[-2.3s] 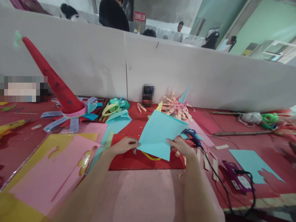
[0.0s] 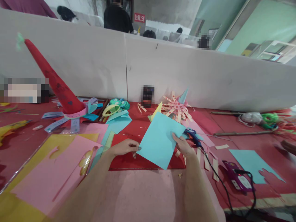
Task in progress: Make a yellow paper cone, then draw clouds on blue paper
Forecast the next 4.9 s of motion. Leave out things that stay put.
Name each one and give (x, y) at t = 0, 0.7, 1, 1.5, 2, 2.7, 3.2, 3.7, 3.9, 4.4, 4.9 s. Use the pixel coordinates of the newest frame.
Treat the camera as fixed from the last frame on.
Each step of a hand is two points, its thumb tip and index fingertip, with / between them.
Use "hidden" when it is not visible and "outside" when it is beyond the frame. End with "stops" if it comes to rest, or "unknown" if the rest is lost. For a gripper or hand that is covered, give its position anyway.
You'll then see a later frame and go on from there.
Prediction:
light blue paper sheet: (160, 140) (161, 141) (160, 141) (157, 143) (154, 146) (154, 147) (154, 147) (155, 147) (151, 143) (166, 123) (166, 125)
left hand: (142, 149)/(135, 153) (142, 148)/(135, 153) (142, 149)/(135, 153) (141, 150)/(135, 155) (139, 151)/(134, 154) (139, 151)/(134, 154) (140, 151)/(134, 153) (140, 150)/(134, 153) (138, 144)/(133, 148) (136, 135)/(136, 141) (148, 156)/(149, 147)
right hand: (172, 134)/(168, 132) (177, 130)/(174, 134) (180, 129)/(178, 132) (186, 131)/(183, 132) (195, 140)/(197, 142) (195, 139)/(197, 141) (193, 139)/(195, 142) (194, 138)/(193, 141) (179, 144)/(175, 140) (172, 133)/(174, 128) (175, 132)/(177, 129)

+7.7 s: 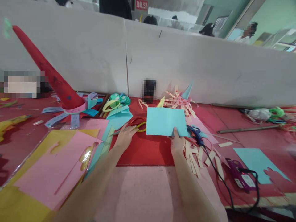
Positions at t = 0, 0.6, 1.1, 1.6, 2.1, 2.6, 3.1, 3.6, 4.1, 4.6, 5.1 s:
light blue paper sheet: (166, 121) (166, 121) (166, 122) (156, 125) (154, 125) (153, 123) (149, 126) (145, 127) (140, 134) (140, 133) (150, 126)
scissors with yellow and red handles: (133, 127) (132, 126) (122, 128) stops
left hand: (130, 132)/(139, 129) (127, 124)/(131, 119) (139, 135)/(140, 140) (136, 128)/(139, 129) (141, 133)/(143, 132) (138, 129)/(139, 131) (132, 127)/(130, 123) (148, 139)/(149, 135) (147, 139)/(146, 140) (148, 139)/(146, 139) (138, 128)/(137, 131)
right hand: (175, 128)/(176, 126) (175, 128)/(175, 126) (174, 128)/(174, 127) (167, 129)/(167, 126) (165, 129)/(166, 127) (164, 129)/(166, 125) (158, 131)/(159, 135) (152, 134)/(155, 144) (148, 139)/(149, 145) (147, 139)/(152, 144) (158, 130)/(160, 139)

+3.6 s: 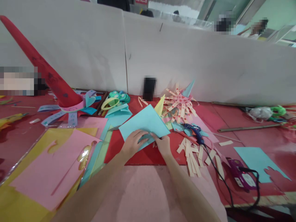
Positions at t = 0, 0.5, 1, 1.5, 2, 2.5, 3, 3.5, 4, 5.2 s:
light blue paper sheet: (144, 126) (139, 133) (139, 132) (150, 125) (149, 124) (148, 127) (151, 126) (149, 124) (149, 122) (153, 119)
left hand: (147, 138)/(149, 134) (146, 138)/(145, 139) (147, 138)/(145, 139) (137, 127)/(136, 130) (142, 139)/(146, 129) (139, 129)/(137, 122) (136, 129)/(135, 123) (133, 125)/(134, 126) (137, 129)/(135, 128) (139, 130)/(138, 129)
right hand: (151, 133)/(155, 143) (147, 138)/(148, 144) (147, 138)/(151, 143) (158, 129)/(159, 138) (158, 134)/(156, 124) (170, 129)/(175, 120) (172, 129)/(183, 119) (166, 130)/(167, 126) (167, 128)/(168, 126) (161, 130)/(161, 130)

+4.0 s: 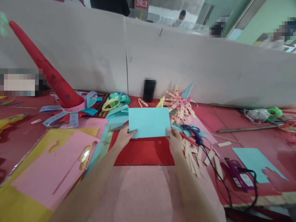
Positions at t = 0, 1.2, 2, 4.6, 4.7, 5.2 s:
light blue paper sheet: (149, 123) (153, 120) (153, 122) (160, 126) stops
left hand: (137, 130)/(136, 129) (139, 130)/(138, 129) (136, 126)/(136, 127) (145, 139)/(145, 141) (144, 140)/(144, 143) (140, 137)/(141, 140)
right hand: (167, 129)/(168, 126) (161, 131)/(161, 130) (161, 131)/(161, 130) unknown

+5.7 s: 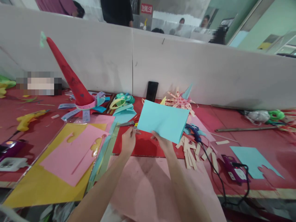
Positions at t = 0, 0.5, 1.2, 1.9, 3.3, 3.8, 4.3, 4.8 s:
light blue paper sheet: (163, 121) (154, 122) (154, 119) (150, 118) (142, 137) stops
pink pen: hidden hidden hidden hidden (185, 134) (185, 129) (185, 125) (165, 126)
left hand: (136, 128)/(139, 131) (147, 130)/(149, 132) (143, 129)/(146, 133) (139, 130)/(140, 136) (118, 138)/(117, 132) (153, 162)/(151, 149) (157, 166)/(153, 149) (155, 164)/(152, 149)
right hand: (153, 131)/(152, 137) (146, 133)/(145, 136) (148, 131)/(146, 134) (158, 130)/(155, 139) (153, 149)/(149, 142) (185, 134)/(185, 134) (182, 126)/(185, 124) (159, 128)/(160, 128)

